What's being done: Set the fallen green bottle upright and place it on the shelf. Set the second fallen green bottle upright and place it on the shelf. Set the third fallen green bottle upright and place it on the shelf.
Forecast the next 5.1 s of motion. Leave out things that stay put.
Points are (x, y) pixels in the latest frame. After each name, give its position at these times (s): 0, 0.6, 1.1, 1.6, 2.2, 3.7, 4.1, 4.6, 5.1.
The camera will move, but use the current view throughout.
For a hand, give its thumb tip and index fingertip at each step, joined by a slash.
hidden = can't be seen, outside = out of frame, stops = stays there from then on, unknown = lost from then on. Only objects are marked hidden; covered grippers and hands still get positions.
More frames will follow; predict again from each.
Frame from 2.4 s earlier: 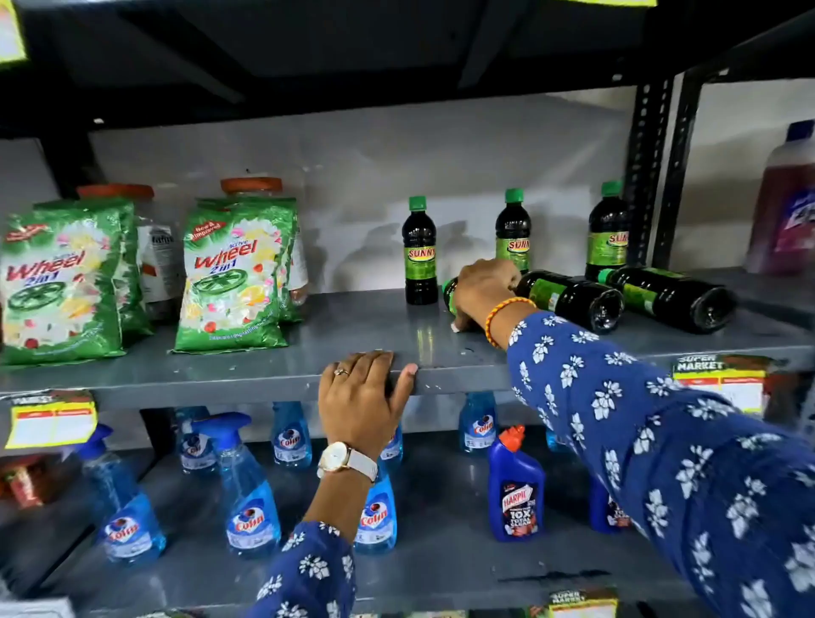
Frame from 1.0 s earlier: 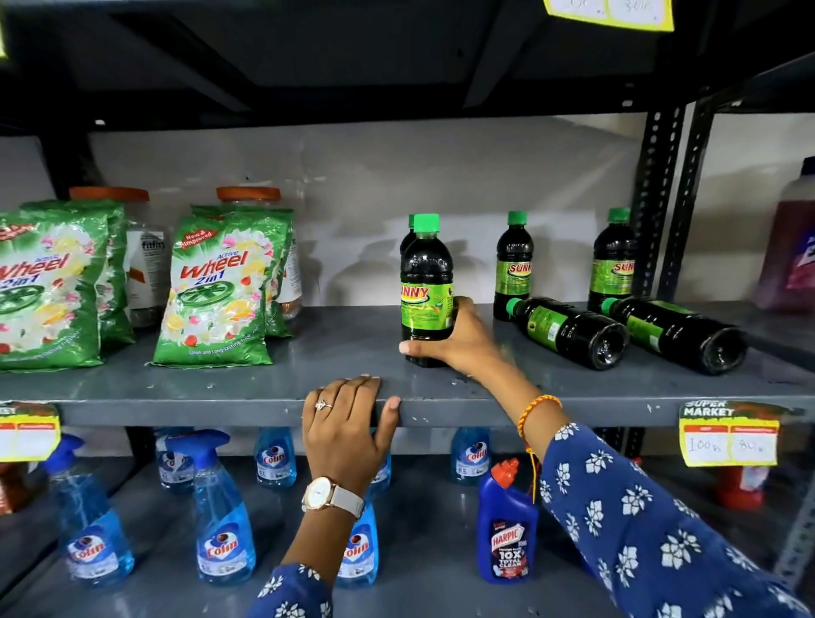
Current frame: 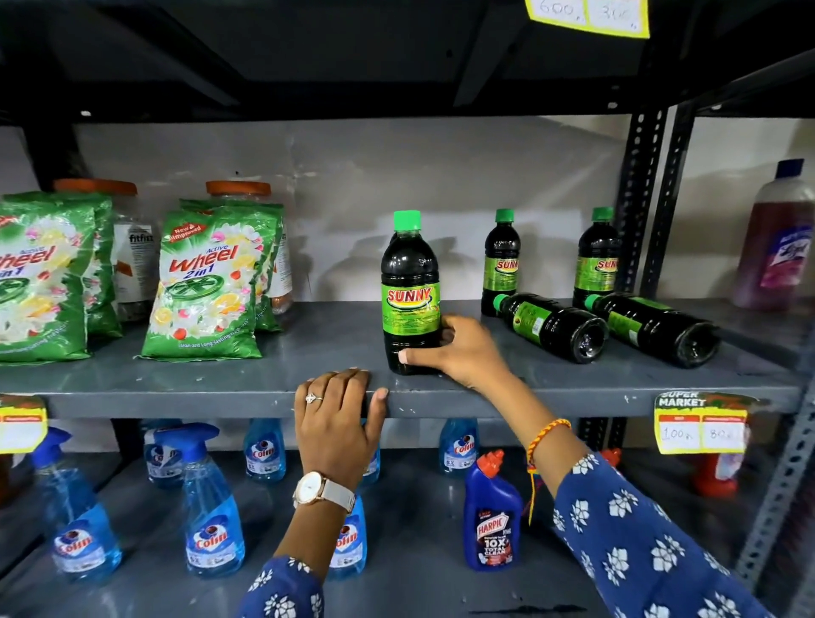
dark Sunny bottle with green cap and label: (550, 325) (550, 325) (568, 328) (580, 275) (562, 288) (565, 300) stops
dark Sunny bottle with green cap and label: (652, 327) (652, 327) (652, 327) (652, 327) (652, 327) (652, 327) (652, 327) (652, 327) (652, 297)
left hand: (377, 385)/(361, 381) (368, 378)/(355, 368) (529, 373)/(500, 391) (529, 370)/(504, 381) (531, 371)/(503, 380) (528, 368)/(499, 381) (527, 371)/(499, 385) (655, 374)/(635, 361) (638, 391)/(619, 383)
right hand: (398, 357)/(409, 332) (458, 309)/(494, 286) (529, 333)/(553, 299) (532, 300)/(561, 284) (519, 322)/(563, 295) (543, 359)/(549, 334) (550, 363)/(554, 335) (614, 288)/(645, 282) (635, 307)/(658, 297)

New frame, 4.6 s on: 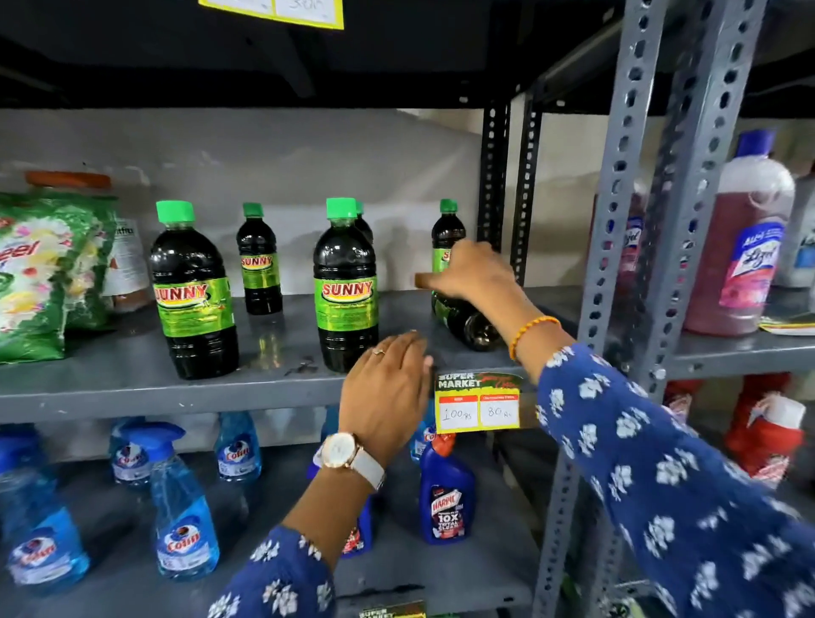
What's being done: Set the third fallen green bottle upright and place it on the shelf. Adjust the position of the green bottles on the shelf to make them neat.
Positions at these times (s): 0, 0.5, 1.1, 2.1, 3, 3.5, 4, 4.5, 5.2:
dark Sunny bottle with green cap and label: (463, 317) (453, 284) (468, 275) (467, 278) (476, 283) (483, 288) stops
left hand: (424, 358)/(418, 346) (419, 375)/(417, 368) (421, 374)/(418, 365) (424, 377)/(418, 368) (422, 372)/(418, 364) (423, 376)/(418, 367) (224, 324)/(127, 314) (235, 346)/(175, 355) (235, 348)/(184, 359)
right hand: (411, 277)/(451, 270) (439, 295)/(465, 284) (442, 313)/(487, 276) (454, 318)/(473, 284) (458, 331)/(477, 295) (462, 334)/(489, 292) (302, 337)/(363, 293) (316, 356)/(372, 324) (313, 359)/(371, 323)

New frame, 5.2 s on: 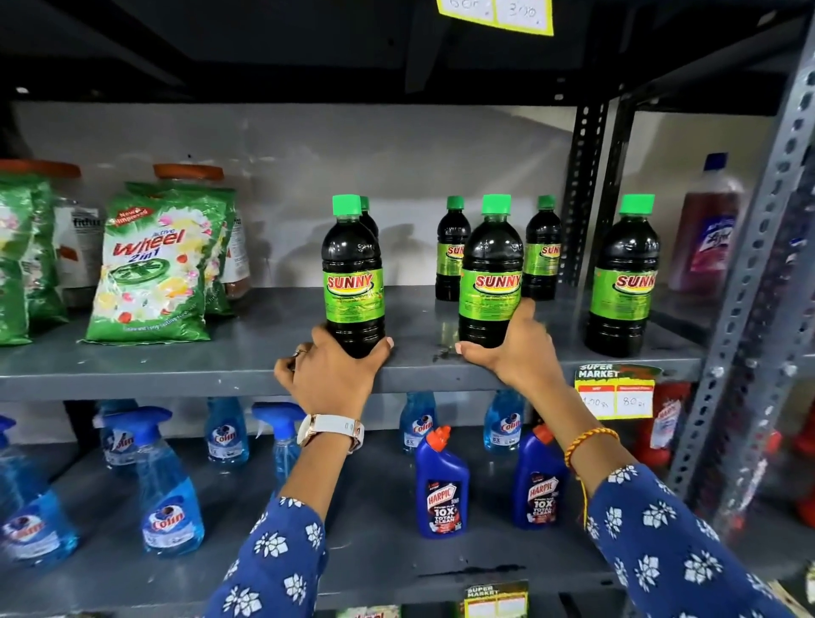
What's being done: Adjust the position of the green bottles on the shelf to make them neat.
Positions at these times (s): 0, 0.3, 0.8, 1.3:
left hand: (384, 335)/(335, 344) (389, 338)/(327, 339) (527, 306)/(447, 277) (522, 338)/(461, 343)
right hand: (455, 347)/(505, 314) (451, 347)/(507, 309) (626, 294)/(687, 270) (600, 350)/(615, 322)

